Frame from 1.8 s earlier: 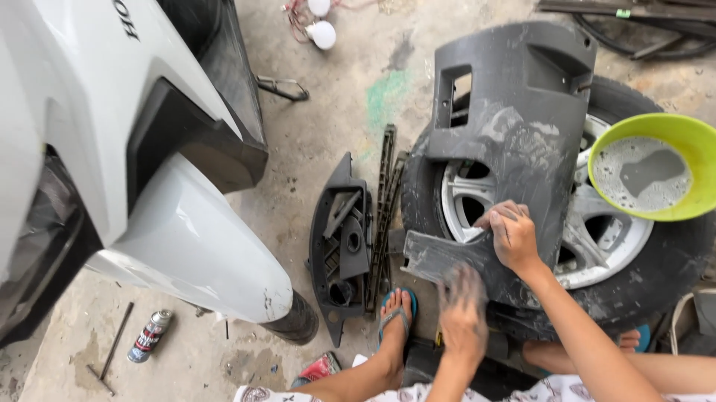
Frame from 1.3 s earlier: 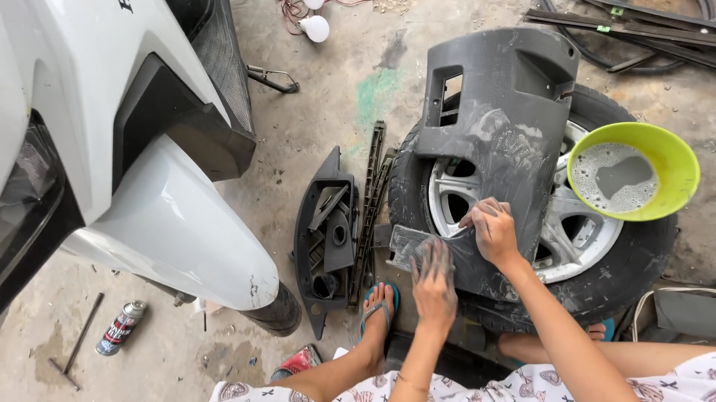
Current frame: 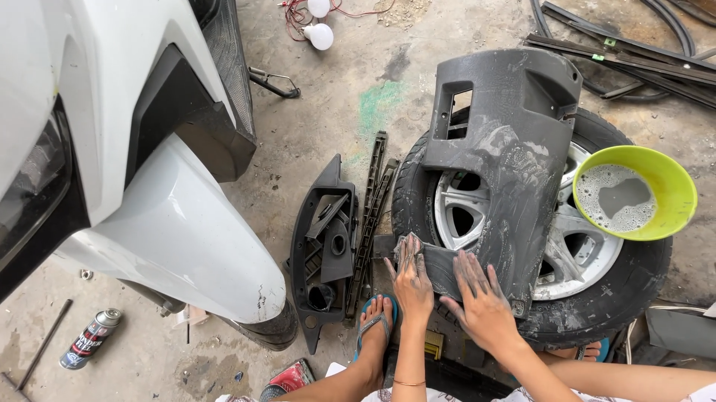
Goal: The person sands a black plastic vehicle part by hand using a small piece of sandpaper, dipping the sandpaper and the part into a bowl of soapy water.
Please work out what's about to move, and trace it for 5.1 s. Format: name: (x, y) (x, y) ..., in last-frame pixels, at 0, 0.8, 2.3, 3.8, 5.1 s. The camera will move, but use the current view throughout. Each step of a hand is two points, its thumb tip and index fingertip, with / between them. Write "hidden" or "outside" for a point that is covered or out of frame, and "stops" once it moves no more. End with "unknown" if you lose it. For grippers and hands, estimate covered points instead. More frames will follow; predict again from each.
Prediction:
small piece of sandpaper: (409, 250) (422, 265) (454, 274) (428, 255) (443, 269)
left hand: (420, 258)/(412, 236) (437, 278)/(433, 255) (462, 296)/(467, 266) (475, 264)/(429, 239) (458, 288)/(450, 260)
right hand: (442, 302)/(455, 259) (466, 241)/(456, 225) (470, 226)/(456, 229) (469, 225)/(471, 235) (474, 227)/(460, 229)

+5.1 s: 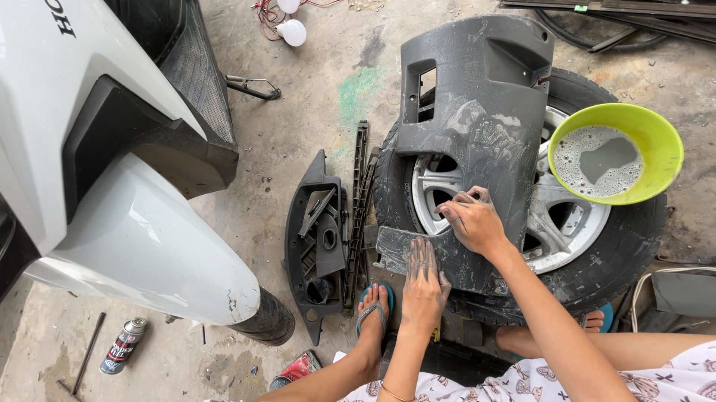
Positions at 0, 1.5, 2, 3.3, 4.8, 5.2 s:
small piece of sandpaper: (422, 255) (422, 271) (436, 283) (443, 276) (435, 251) (433, 272)
left hand: (440, 272)/(427, 245) (441, 281)/(434, 261) (453, 295)/(442, 272) (465, 286)/(454, 261) (421, 263)/(416, 266) (417, 264)/(419, 274)
right hand: (446, 210)/(437, 213) (441, 209)/(438, 215) (441, 212)/(438, 218) (445, 206)/(433, 211) (432, 272)/(418, 242) (430, 293)/(414, 258)

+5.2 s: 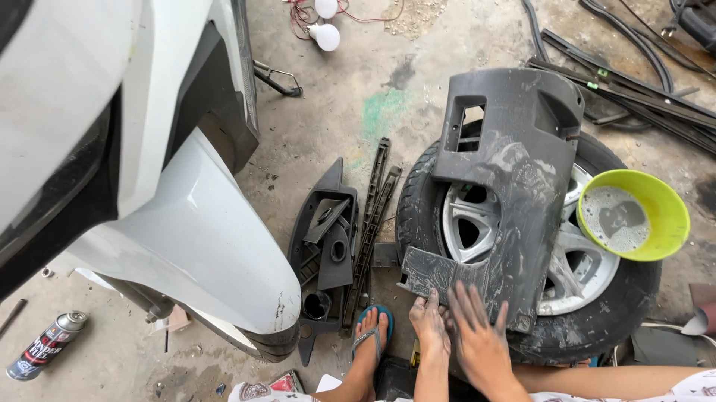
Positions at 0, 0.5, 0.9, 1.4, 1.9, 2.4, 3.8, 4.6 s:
small piece of sandpaper: (467, 297) (458, 290) (470, 257) (482, 268) (484, 270) (466, 278) (471, 277) (458, 262)
left hand: (431, 287)/(432, 297) (431, 289)/(433, 297) (430, 288)/(417, 297) (430, 289)/(418, 300) (429, 290)/(418, 293) (429, 290)/(423, 294) (428, 288)/(414, 292) (429, 286)/(439, 297)
right hand: (458, 318)/(452, 280) (451, 319)/(441, 285) (458, 289)/(456, 259) (485, 285)/(469, 262) (490, 293)/(475, 268) (463, 315)/(448, 293) (476, 305)/(466, 278) (468, 296)/(454, 263)

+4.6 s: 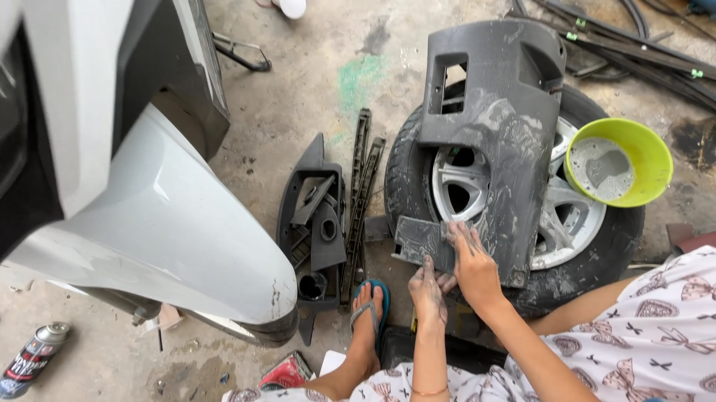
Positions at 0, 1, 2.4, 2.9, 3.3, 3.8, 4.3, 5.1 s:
small piece of sandpaper: (456, 232) (462, 227) (535, 221) (553, 232) (462, 239) (418, 260) (405, 256) (443, 269)
left hand: (428, 259)/(440, 269) (430, 257)/(436, 266) (484, 280)/(452, 253) (476, 284)/(446, 258) (426, 271)/(409, 251) (396, 256)/(388, 247) (393, 253)/(395, 245) (400, 261)/(400, 252)
right hand: (468, 264)/(453, 234) (471, 260)/(461, 233) (548, 222)/(543, 210) (557, 236)/(554, 235) (467, 262)/(454, 236) (433, 274)/(411, 263) (425, 269)/(396, 262) (467, 273)/(424, 267)

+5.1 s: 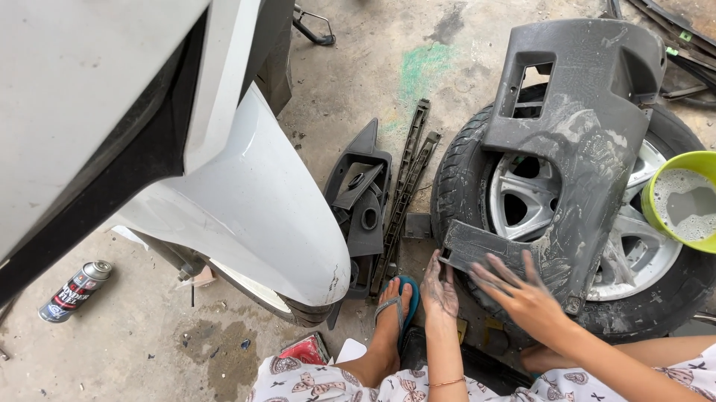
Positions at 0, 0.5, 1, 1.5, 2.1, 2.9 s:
small piece of sandpaper: (489, 279) (482, 284) (454, 269) (446, 257) (450, 263) (542, 306)
left hand: (435, 261)/(435, 251) (432, 261)/(436, 252) (422, 271)/(424, 264) (438, 262)/(439, 255) (437, 260)/(438, 253) (424, 264)/(422, 254)
right hand: (512, 288)/(471, 274) (508, 294)/(469, 284) (478, 288)/(451, 277) (462, 280)/(440, 264) (466, 284)/(443, 270) (564, 324)/(527, 300)

